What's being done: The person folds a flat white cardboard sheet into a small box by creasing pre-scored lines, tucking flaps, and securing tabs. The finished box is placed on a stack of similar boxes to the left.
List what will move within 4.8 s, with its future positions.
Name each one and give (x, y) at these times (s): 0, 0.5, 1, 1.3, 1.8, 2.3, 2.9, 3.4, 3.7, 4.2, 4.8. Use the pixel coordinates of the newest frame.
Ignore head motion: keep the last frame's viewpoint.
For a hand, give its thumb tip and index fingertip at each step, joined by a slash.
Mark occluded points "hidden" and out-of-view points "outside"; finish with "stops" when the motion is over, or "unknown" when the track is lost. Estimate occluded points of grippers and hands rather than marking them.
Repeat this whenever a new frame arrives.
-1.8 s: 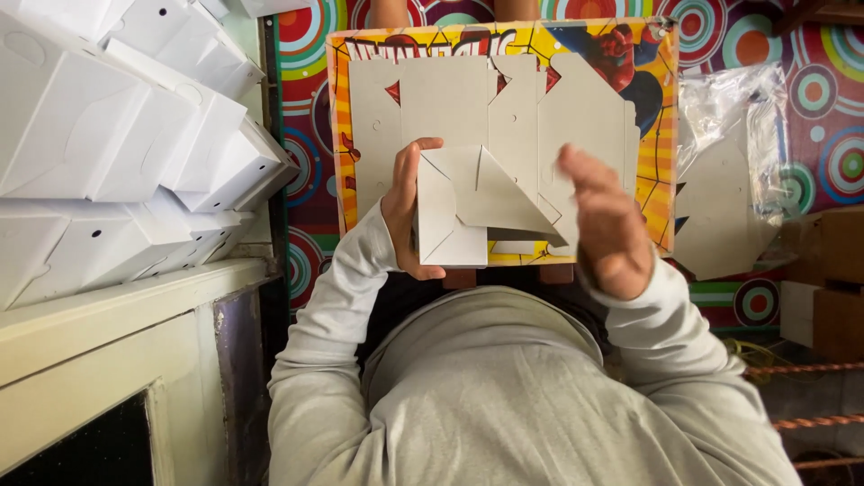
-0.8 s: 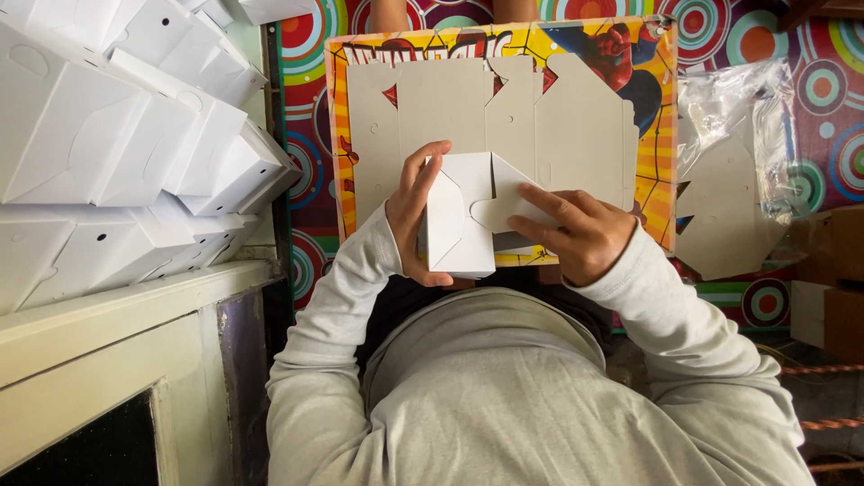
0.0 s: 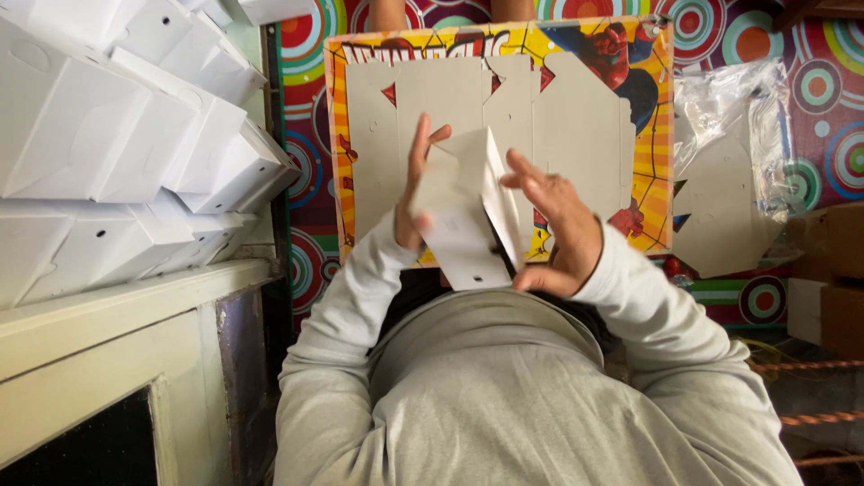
small white cardboard box: (467, 211) (455, 186) (460, 179) (469, 176) (454, 186) (441, 186) (450, 192) (452, 184) (456, 205) (479, 223) (475, 224)
left hand: (440, 252)/(432, 128) (408, 158)/(474, 142) (400, 154)/(462, 143) (414, 135)/(476, 147) (412, 162)/(451, 144) (396, 176)/(432, 152) (402, 189)/(432, 157) (405, 196)/(434, 167) (408, 218)/(410, 185) (484, 272)/(448, 187) (461, 234)/(459, 228)
right hand: (518, 304)/(528, 176) (476, 236)/(456, 213) (485, 230)/(512, 220) (503, 201)/(527, 202) (455, 258)/(506, 175) (461, 247)/(473, 196) (493, 267)/(472, 204) (490, 252)/(478, 195) (511, 270)/(481, 211) (483, 259)/(505, 159) (471, 252)/(500, 184)

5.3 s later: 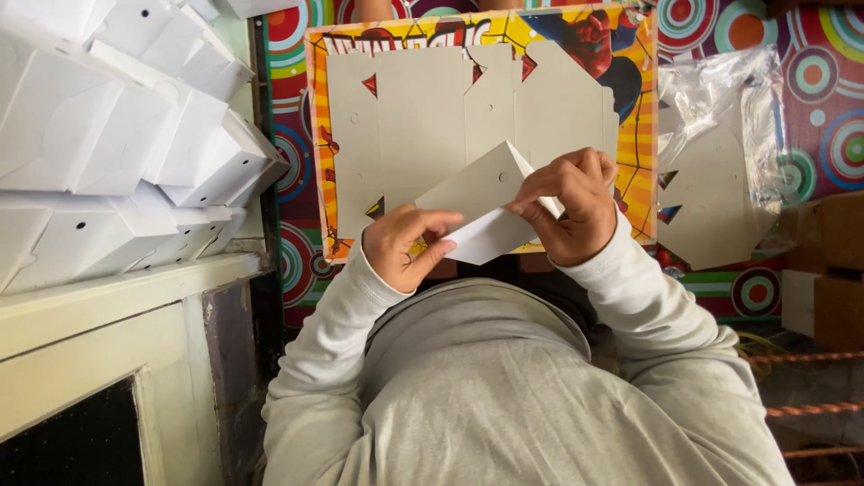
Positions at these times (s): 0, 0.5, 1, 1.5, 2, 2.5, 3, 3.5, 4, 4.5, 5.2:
small white cardboard box: (483, 207) (469, 271) (466, 272) (464, 267) (462, 268) (457, 264) (456, 263) (458, 266) (456, 265) (458, 239) (449, 220)
left hand: (455, 243)/(463, 220) (440, 257)/(446, 242) (453, 268)/(446, 235) (453, 270)/(449, 256) (445, 255)/(452, 223) (445, 270)/(444, 252) (438, 268)/(442, 256) (429, 260)/(434, 258) (378, 265)/(408, 207) (376, 260)/(428, 173) (428, 238)/(407, 149)
right hand: (505, 201)/(521, 198) (493, 245)/(485, 246) (491, 245)/(474, 244) (485, 272)/(469, 247) (476, 275)/(459, 264) (467, 268)/(470, 261) (472, 263)/(478, 264) (476, 263)/(477, 264) (490, 275)/(485, 258) (498, 247)/(511, 197) (477, 248)/(482, 167)

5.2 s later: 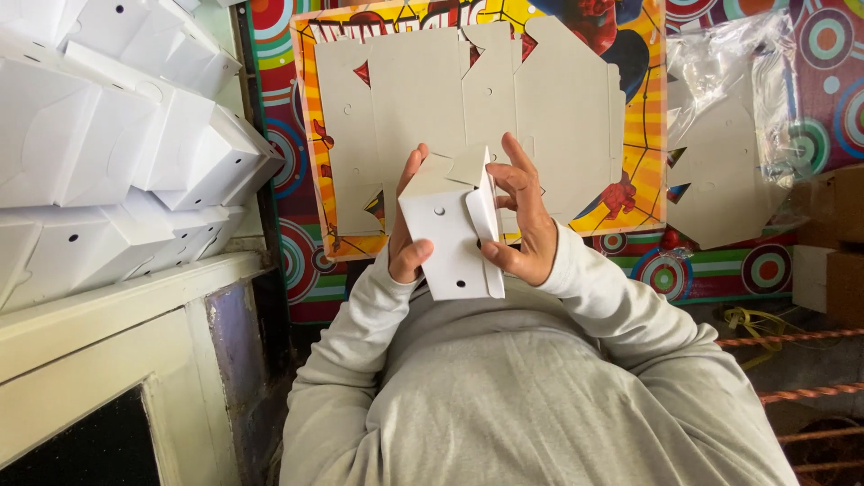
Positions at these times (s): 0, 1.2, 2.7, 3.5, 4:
small white cardboard box: (454, 224) (466, 204) (468, 202) (447, 150) outside
left hand: (433, 244)/(407, 153) (457, 241)/(398, 160) (470, 235)/(405, 162) (417, 191)/(378, 142) outside
right hand: (484, 252)/(486, 167) (470, 253)/(496, 175) (455, 263)/(473, 184) (504, 155)/(505, 104) (492, 145)/(481, 105)

